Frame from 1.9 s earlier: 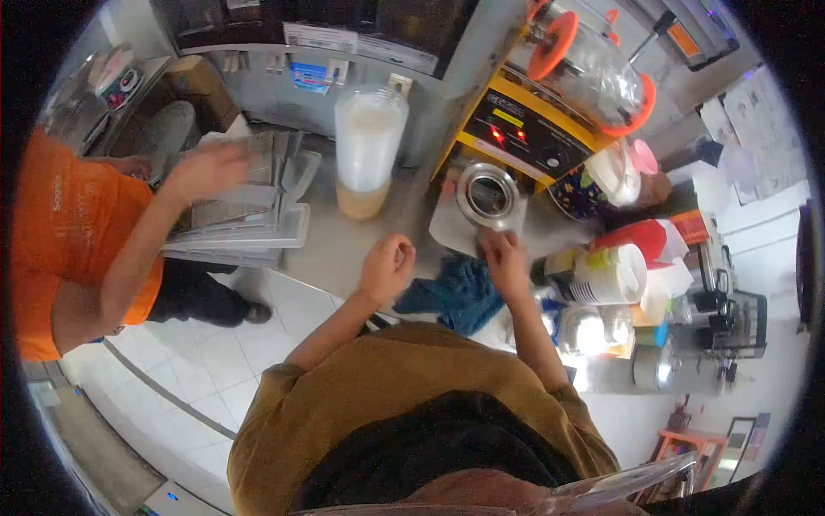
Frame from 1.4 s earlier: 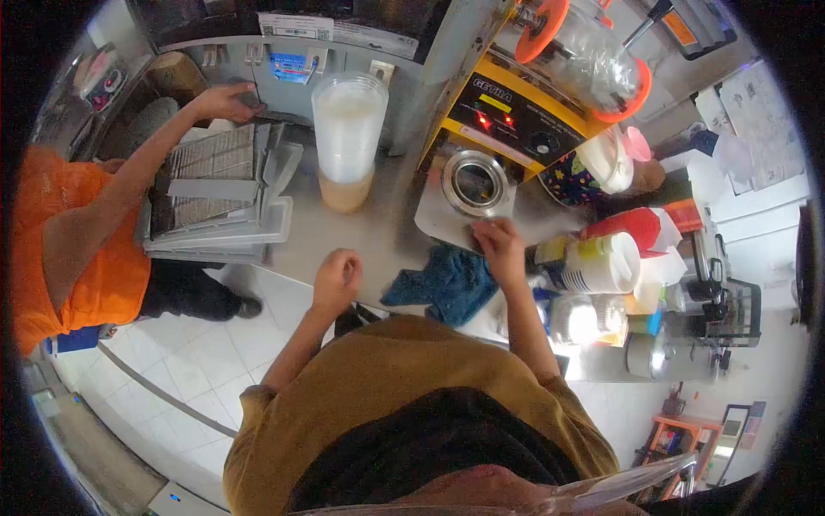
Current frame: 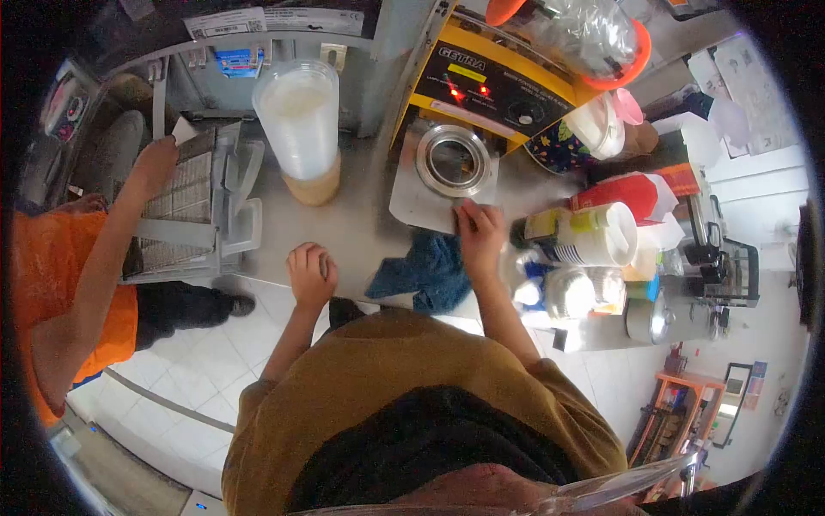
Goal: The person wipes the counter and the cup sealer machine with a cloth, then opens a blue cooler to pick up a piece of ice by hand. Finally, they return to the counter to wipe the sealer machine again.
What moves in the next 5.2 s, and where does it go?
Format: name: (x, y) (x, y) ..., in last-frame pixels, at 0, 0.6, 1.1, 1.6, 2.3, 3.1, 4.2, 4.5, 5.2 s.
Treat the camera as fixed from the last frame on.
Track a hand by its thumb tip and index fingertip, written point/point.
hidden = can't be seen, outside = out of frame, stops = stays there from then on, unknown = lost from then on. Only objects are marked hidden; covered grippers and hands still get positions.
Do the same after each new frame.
right hand: (456, 211)/(461, 205) (437, 218)/(439, 211) (460, 218)/(461, 208) (418, 213)/(415, 202) (414, 214)/(409, 202) (446, 218)/(442, 204) (503, 177)/(501, 168) (499, 175)/(499, 171) (406, 177)/(401, 168)

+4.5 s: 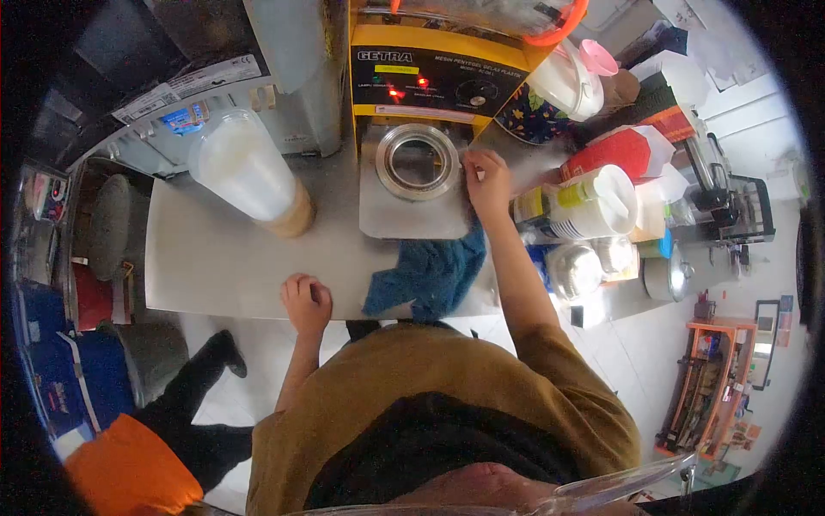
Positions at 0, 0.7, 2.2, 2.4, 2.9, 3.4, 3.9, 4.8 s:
left hand: (318, 288)/(314, 282) (316, 288)/(312, 284) (372, 190)/(367, 178) (372, 217)/(369, 202) (356, 238)/(355, 218) (309, 282)/(305, 276) (313, 288)/(308, 281) (315, 287)/(311, 280)
right hand: (468, 165)/(467, 161) (366, 193)/(360, 184) (461, 278)/(460, 260) (411, 262)/(411, 232) (376, 247)/(363, 228) (429, 193)/(422, 183) (438, 195)/(427, 183) (443, 188)/(436, 178)

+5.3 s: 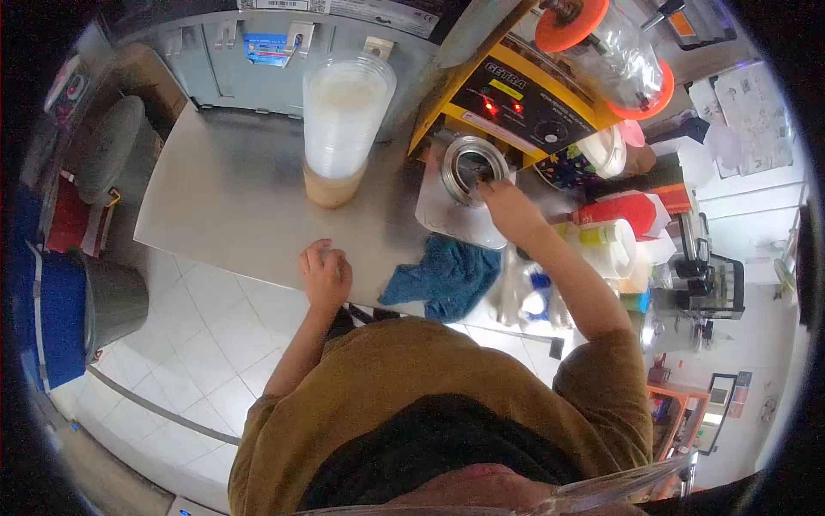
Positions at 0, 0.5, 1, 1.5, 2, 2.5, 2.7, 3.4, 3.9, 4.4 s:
right hand: (490, 201)/(487, 195) (481, 201)/(477, 192) (486, 200)/(480, 196) (469, 196)/(466, 189) (467, 190)/(458, 179) (466, 195)/(457, 179) (458, 182)/(452, 170) (465, 152)/(458, 148) (477, 155)/(471, 143) (498, 165)/(496, 159)

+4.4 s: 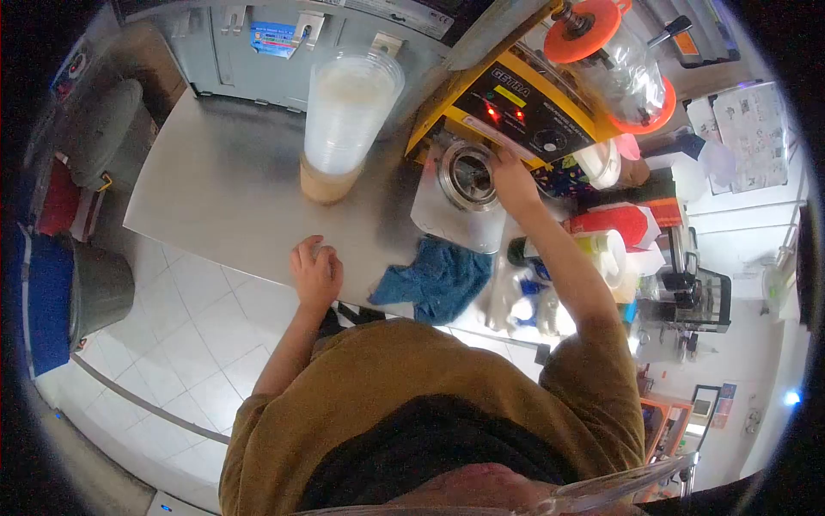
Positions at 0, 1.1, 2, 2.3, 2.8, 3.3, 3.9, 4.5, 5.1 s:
left hand: (332, 259)/(331, 252) (333, 261)/(334, 253) (333, 261)/(334, 254) (334, 261)/(335, 253) (333, 261)/(333, 252) (332, 261)/(333, 252) (332, 259)/(332, 250) (332, 260)/(331, 250) (409, 208)/(415, 196)
right hand: (495, 170)/(493, 164) (501, 195)/(500, 188) (488, 204)/(489, 200) (465, 197)/(466, 194) (458, 193)/(453, 181) (455, 185)/(451, 177) (453, 171)/(452, 169) (457, 163)/(461, 163) (479, 266)/(486, 258)

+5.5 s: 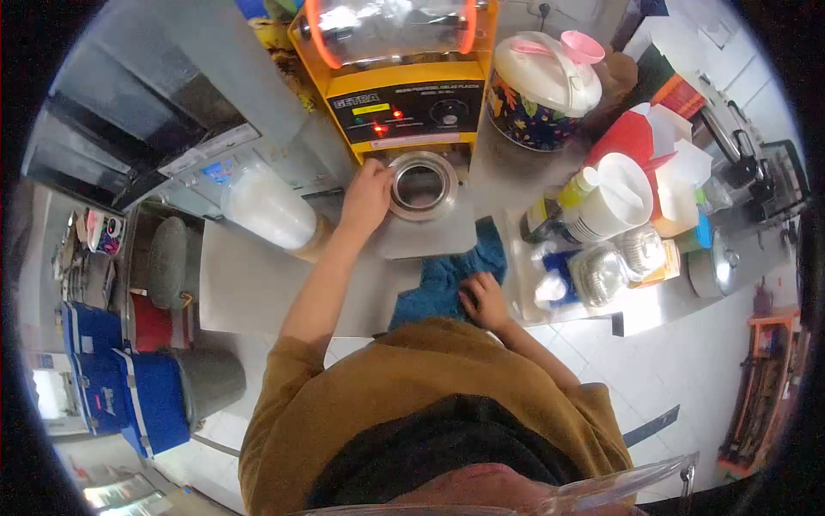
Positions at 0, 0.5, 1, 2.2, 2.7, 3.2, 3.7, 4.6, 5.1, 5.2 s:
left hand: (391, 180)/(392, 172) (388, 179)/(388, 176) (389, 180)/(391, 175) (389, 186)/(387, 186) (389, 188)/(387, 185) (389, 191)/(388, 189) (363, 284)/(359, 278) (357, 306)/(352, 300) stops

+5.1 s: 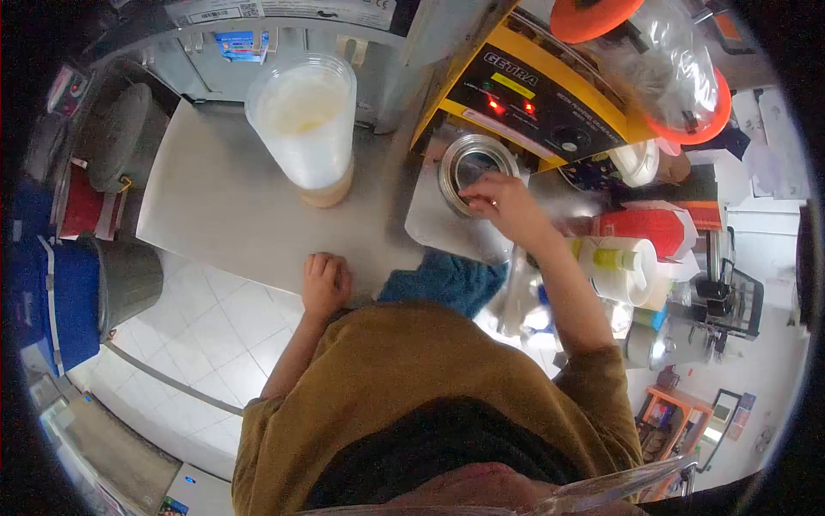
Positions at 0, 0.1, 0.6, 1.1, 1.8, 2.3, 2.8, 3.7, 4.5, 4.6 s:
right hand: (474, 206)/(469, 196) (478, 206)/(472, 193) (486, 212)/(474, 202) (488, 216)/(476, 202) (473, 200)/(463, 186) (469, 193)/(461, 181) (471, 194)/(461, 186) (462, 192)/(456, 185) (463, 182)/(457, 173) (462, 174)/(459, 167)

